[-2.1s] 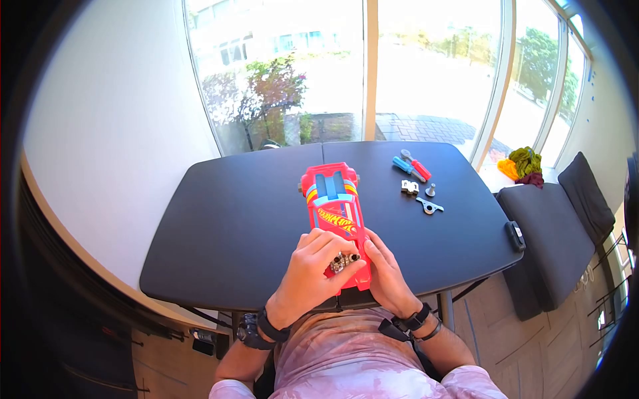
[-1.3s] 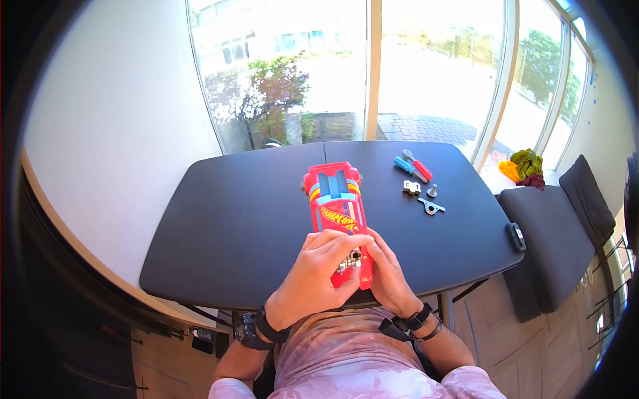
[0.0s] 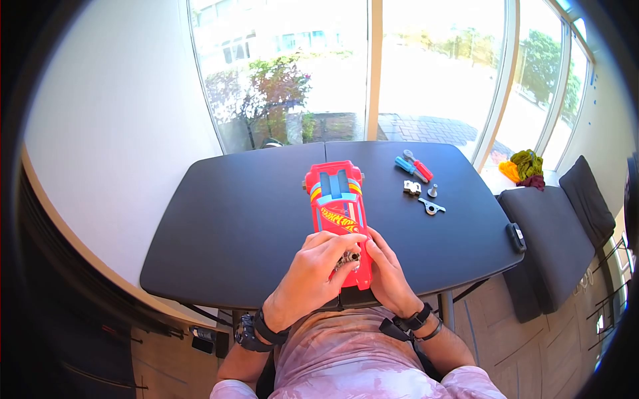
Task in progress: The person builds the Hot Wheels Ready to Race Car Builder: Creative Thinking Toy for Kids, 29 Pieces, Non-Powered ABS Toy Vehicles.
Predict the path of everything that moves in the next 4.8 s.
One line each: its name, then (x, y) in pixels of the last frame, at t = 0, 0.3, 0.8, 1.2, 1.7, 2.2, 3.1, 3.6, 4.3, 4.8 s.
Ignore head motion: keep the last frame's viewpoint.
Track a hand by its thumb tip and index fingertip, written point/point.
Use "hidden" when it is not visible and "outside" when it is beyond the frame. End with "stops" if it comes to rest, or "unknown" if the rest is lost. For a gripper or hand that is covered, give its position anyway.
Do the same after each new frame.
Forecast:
red Hot Wheels toy car with yellow underside: (338, 219) (338, 222) (330, 227) (321, 235) (325, 236) (326, 236) (329, 239) (331, 239) (330, 238) (327, 219)
chrome toy engine piece with pipes: (412, 188) (412, 188) (412, 188) (412, 188) (410, 186) (380, 160) (319, 202) (326, 199) (325, 201) (320, 180)
left hand: (358, 264)/(362, 237) (339, 246)/(317, 210) (310, 236)/(317, 224) (290, 238)/(314, 234) (295, 238)/(314, 230) (296, 238)/(314, 230) (300, 239)/(315, 228) (302, 239)/(316, 228) (301, 239)/(316, 230) (296, 235)/(311, 213)
right hand: (371, 239)/(358, 227) (371, 241)/(357, 228) (363, 248)/(352, 232) (381, 231)/(375, 218) (420, 186)/(420, 186) (391, 170)/(393, 168) (323, 192)/(331, 165) (318, 199)/(328, 181) (416, 193)/(418, 190) (335, 277)/(358, 212)

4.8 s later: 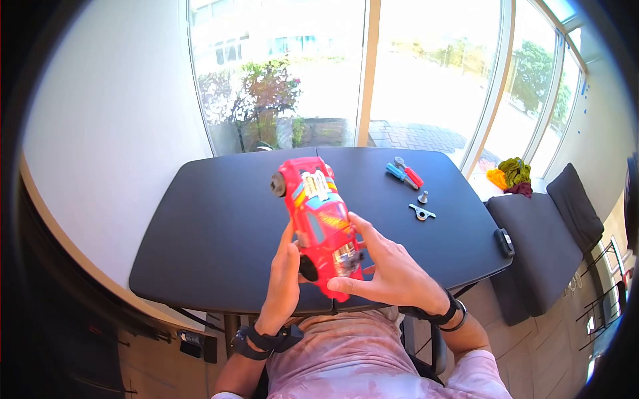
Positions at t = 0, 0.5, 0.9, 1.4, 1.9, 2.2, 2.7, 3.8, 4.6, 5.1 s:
red Hot Wheels toy car with yellow underside: (321, 225) (329, 235) (317, 245) (324, 243) stops
gray toy bumper with ring tab: (422, 212) (422, 212) (420, 212) (417, 211) (333, 187) (318, 190) (320, 187) (316, 187) stops
gray toy screw: (423, 198) (423, 198) (423, 198) (423, 198) (423, 198) (423, 198) (423, 198) hidden (309, 197) (312, 196)
left hand: (291, 242)/(305, 219) (319, 262)/(310, 228) (299, 259)/(312, 243) (305, 259)/(318, 242) (307, 261)/(320, 242) (308, 262)/(322, 244) (309, 264)/(322, 246) (307, 262)/(319, 242) stops
right hand: (331, 284)/(353, 219) (346, 266)/(335, 234) (388, 211)/(392, 210) (418, 216)/(421, 213) (342, 202)/(341, 185) (324, 203)/(317, 187) (334, 194)/(330, 175) (394, 183)/(390, 176) (324, 206)/(321, 194) (323, 210)/(322, 189)

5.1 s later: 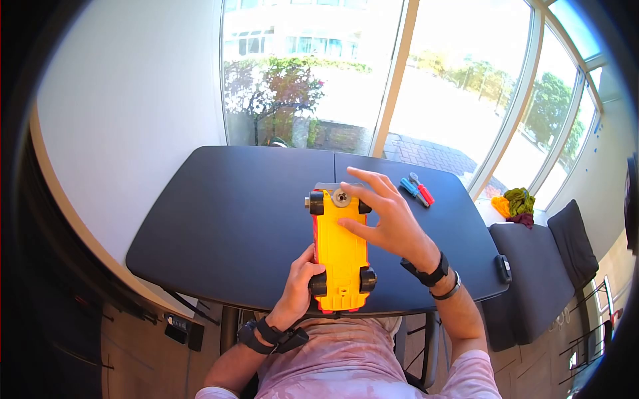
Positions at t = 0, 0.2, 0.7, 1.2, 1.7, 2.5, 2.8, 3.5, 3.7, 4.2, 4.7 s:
red Hot Wheels toy car with yellow underside: (341, 249) (340, 248) (342, 249) (343, 249) (344, 249) (351, 241) (351, 257) (359, 222) (354, 216) (341, 221) (339, 223)
chrome toy engine piece with pipes: hidden hidden hidden hidden hidden hidden (365, 290) (359, 263) (357, 249) (341, 241) (338, 242)
left hand: (319, 263)/(333, 243) (318, 263)/(332, 244) (320, 264)/(335, 247) (321, 267)/(334, 242) (322, 267)/(337, 249) (336, 275)/(332, 234) (325, 253)/(326, 215) (338, 257)/(329, 222) (334, 244)/(330, 222) (327, 234)/(327, 233) (325, 234)/(325, 233)
right hand: (347, 213)/(348, 192) (351, 214)/(351, 191) (350, 206)/(346, 190) (347, 209)/(342, 189) (347, 210)/(349, 194) (415, 238)/(392, 250) (379, 273)/(367, 244) (373, 255)/(378, 222) (369, 241)/(371, 212) (350, 237)/(352, 222) (347, 238)/(352, 225)

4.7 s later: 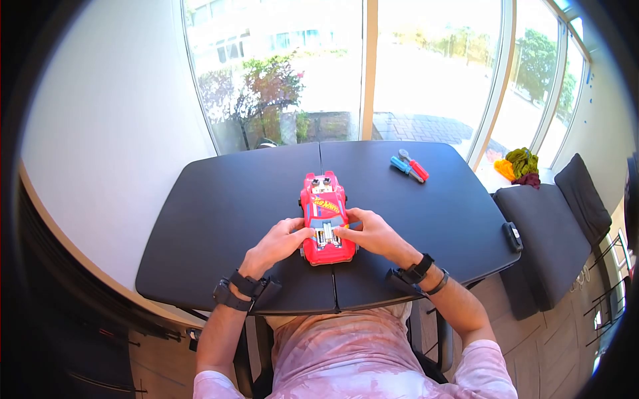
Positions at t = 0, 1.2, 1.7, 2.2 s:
left hand: (313, 229)/(316, 228) (314, 229)/(315, 229) (304, 234)/(281, 211) (253, 255)/(245, 235)
right hand: (335, 230)/(341, 216) (336, 230)/(342, 215) (374, 212)/(381, 196) (498, 221)/(512, 204)

